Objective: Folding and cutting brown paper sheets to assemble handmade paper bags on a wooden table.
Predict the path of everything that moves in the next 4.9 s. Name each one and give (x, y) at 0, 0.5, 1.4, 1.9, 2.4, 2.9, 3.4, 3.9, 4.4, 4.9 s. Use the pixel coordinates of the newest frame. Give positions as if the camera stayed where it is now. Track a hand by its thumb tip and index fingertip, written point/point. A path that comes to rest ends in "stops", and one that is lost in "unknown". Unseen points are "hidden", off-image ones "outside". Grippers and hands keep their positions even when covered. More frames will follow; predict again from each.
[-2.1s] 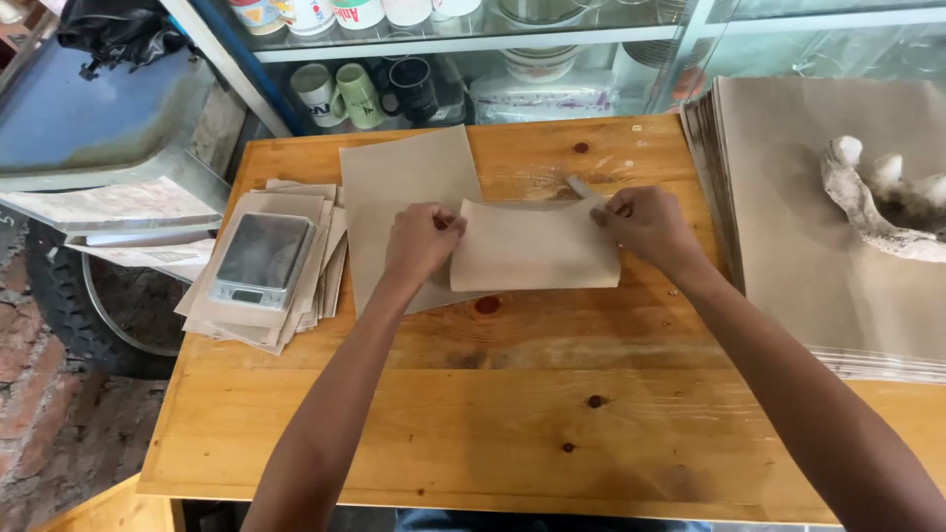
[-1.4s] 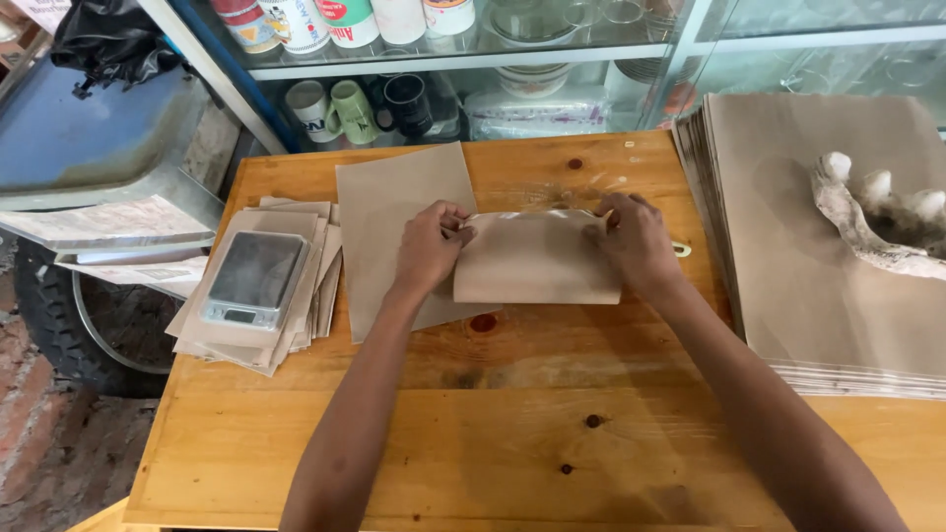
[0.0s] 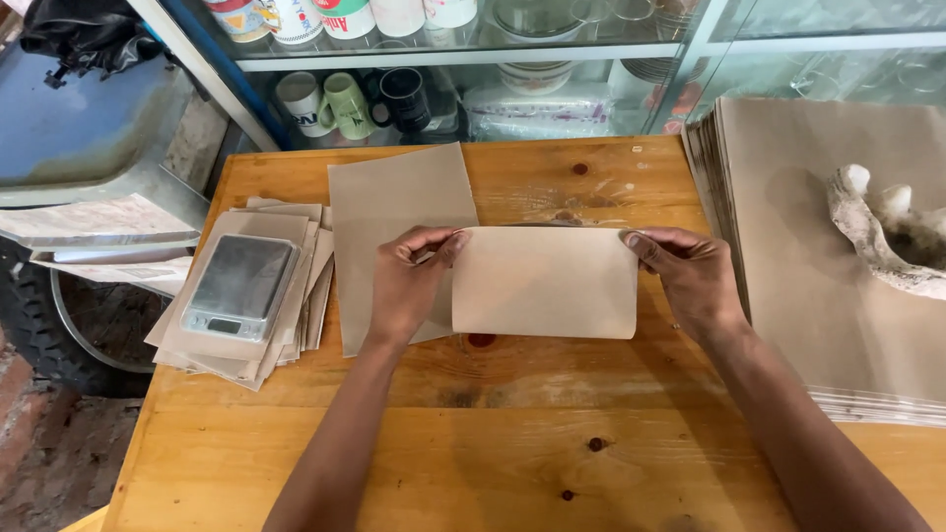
folded brown paper sheet: (544, 282) (545, 284) (544, 282) (553, 279) (557, 284) (550, 290) (540, 311) (550, 329) stops
left hand: (463, 239)/(464, 229) (462, 243)/(462, 231) (459, 252)/(459, 238) (447, 259)/(447, 242) (447, 249)/(451, 235) (447, 247)/(448, 230) (452, 262)/(455, 257) (459, 283)/(463, 281) (458, 284)/(463, 282) (465, 285)/(483, 290)
right hand: (622, 240)/(626, 235) (628, 238)/(629, 235) (635, 233)/(638, 228) (674, 236)/(675, 223) (672, 233)/(675, 223) (657, 235)/(660, 221) (620, 260)/(623, 255) (612, 281)/(614, 282) (615, 281)/(616, 277) (609, 281)/(599, 279)

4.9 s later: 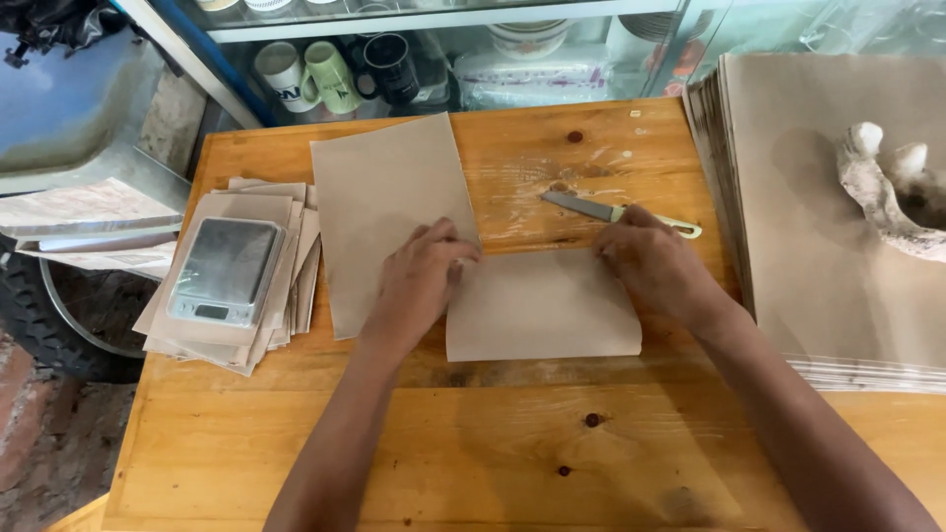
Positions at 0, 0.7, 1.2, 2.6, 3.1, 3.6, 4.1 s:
left hand: (456, 264)/(475, 269) (502, 304)/(482, 283) (512, 328)/(485, 276) (517, 329)/(484, 274) (570, 324)/(556, 269) (412, 315)/(425, 287) (455, 269)/(444, 258)
right hand: (607, 256)/(596, 254) (621, 299)/(594, 285) (580, 295)/(578, 281) (564, 322)/(601, 266) stops

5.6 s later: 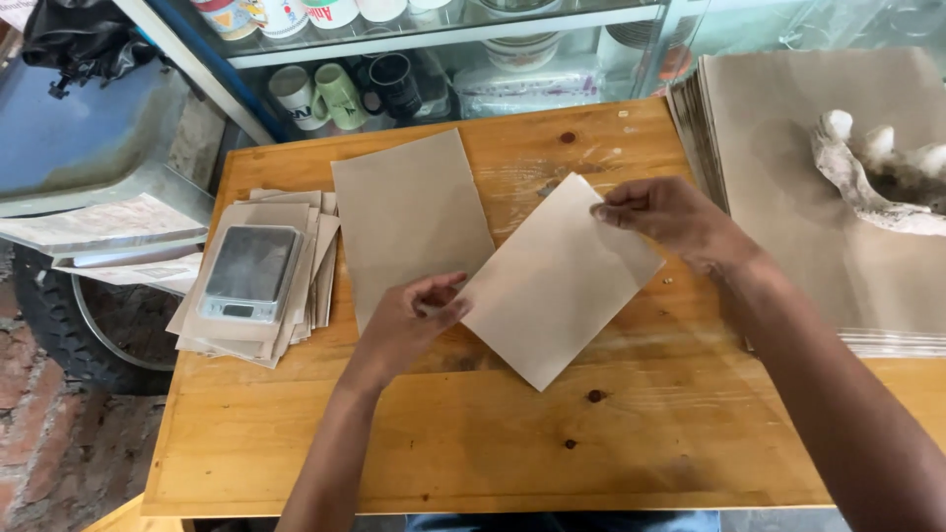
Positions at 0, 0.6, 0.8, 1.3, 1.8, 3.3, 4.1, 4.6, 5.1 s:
folded brown paper sheet: (559, 281) (536, 305) (534, 307) (538, 255) (552, 219) (549, 316) (547, 319) (551, 320) (560, 317)
left hand: (471, 305)/(464, 280) (519, 222)/(519, 216) (518, 224)/(517, 217) (450, 271)/(448, 255) (444, 223)/(443, 214) (463, 295)/(460, 283) (459, 300)/(462, 285) (484, 323)/(483, 315) (510, 345)/(494, 306)
right hand: (593, 221)/(593, 217) (534, 216)/(536, 197) (521, 215)/(527, 198) (568, 168)/(571, 153) (619, 133)/(624, 132) (610, 256)/(605, 246) (597, 253)/(599, 245) (590, 258)/(581, 254) (503, 340)/(493, 297)

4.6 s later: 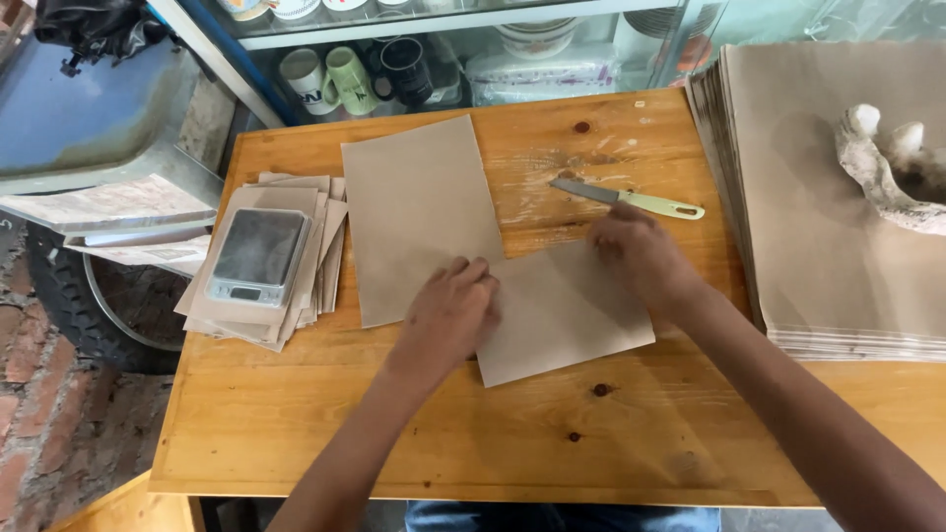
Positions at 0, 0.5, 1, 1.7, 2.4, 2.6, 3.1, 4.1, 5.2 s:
folded brown paper sheet: (559, 310) (569, 307) (559, 310) (555, 310) (552, 311) (551, 313) (544, 310) (559, 275) (556, 269)
knife with pale green handle: (625, 197) (625, 197) (625, 197) (625, 197) (625, 197) (625, 197) (622, 200) (697, 413) (660, 418)
left hand: (491, 311)/(490, 303) (517, 334)/(502, 294) (521, 325)/(495, 290) (515, 321)/(490, 285) (525, 425)/(543, 364) (512, 456)/(522, 383) (560, 439)/(583, 358) (592, 367)/(614, 302) (592, 379)/(602, 313)
right hand: (601, 248)/(592, 244) (510, 329)/(501, 285) (643, 315)/(642, 270) (601, 407)/(631, 342) (609, 411)/(629, 344) (617, 413)/(630, 343) (650, 210)/(649, 175) (717, 448)/(702, 411) (671, 454)/(662, 419)

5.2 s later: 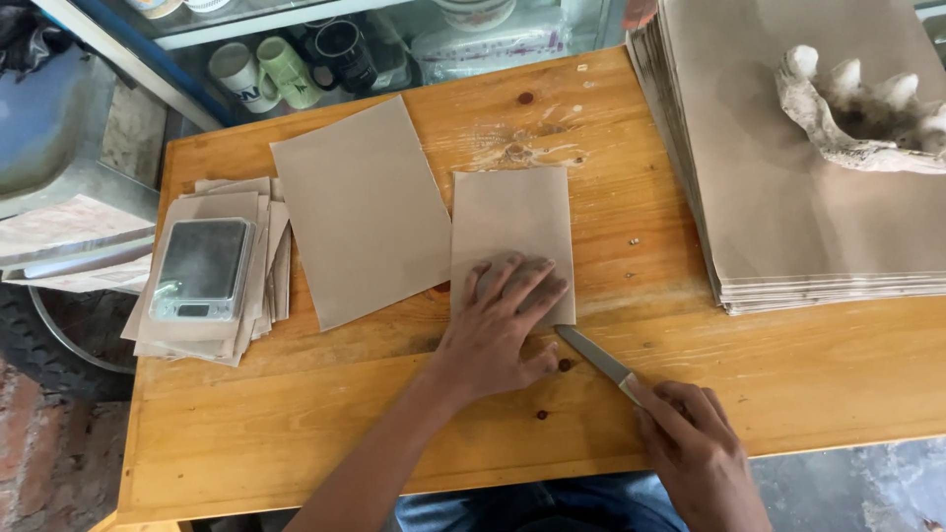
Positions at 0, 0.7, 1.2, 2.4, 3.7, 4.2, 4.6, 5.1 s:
knife with pale green handle: (628, 383) (612, 359) (621, 351) (660, 362) (615, 308) (615, 292) (619, 289) (616, 279)
left hand: (559, 352)/(562, 285) (550, 305)/(549, 257) (555, 306)/(559, 259) (545, 290)/(540, 249) (549, 273)/(549, 229) (555, 269)/(545, 231) (559, 274)/(559, 235) (560, 276)/(561, 236)
right hand: (644, 416)/(631, 383) (618, 384)/(611, 354) (627, 378)/(617, 347) (667, 387)/(657, 359) (627, 325)/(613, 308) (621, 309)/(613, 296) (626, 308)/(615, 289) (622, 297)/(613, 276)

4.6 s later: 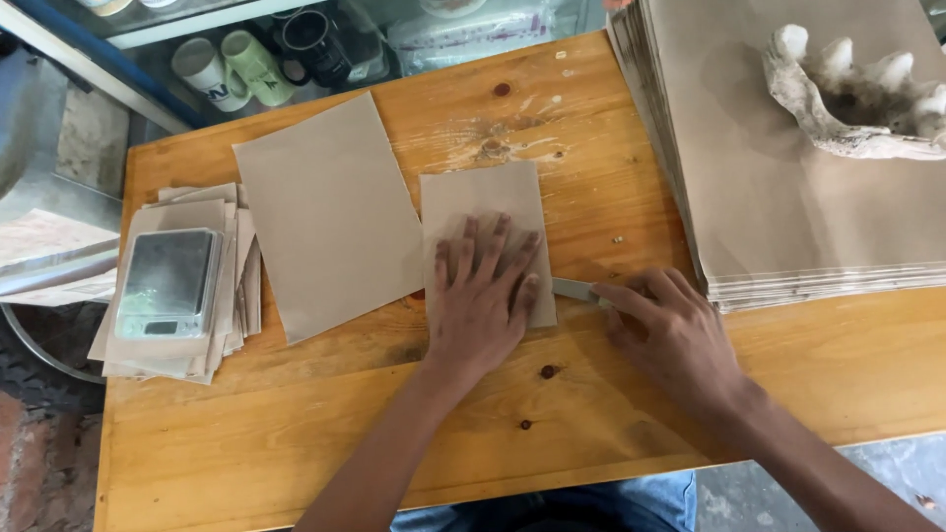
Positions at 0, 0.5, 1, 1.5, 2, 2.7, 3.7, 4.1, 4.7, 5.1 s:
knife with pale green handle: (597, 294) (593, 283) (604, 270) (594, 253) (595, 250) (582, 239) (586, 110) (557, 118) (561, 123) (546, 156)
left hand: (535, 279)/(536, 236) (537, 281)/(538, 238) (538, 284)/(520, 232) (536, 286)/(518, 231) (519, 247)/(502, 198) (524, 246)/(507, 194) (524, 262)/(509, 202) (526, 264)/(505, 204) (525, 264)/(506, 202) (522, 248)/(514, 194)
right hand: (607, 311)/(595, 292) (603, 299)/(594, 278) (614, 286)/(602, 265) (601, 268)/(597, 249) (613, 272)/(595, 249) (591, 256)/(578, 232) (591, 93)/(592, 107) (557, 99)/(569, 106) (561, 106)/(566, 117) (538, 133)/(553, 133)

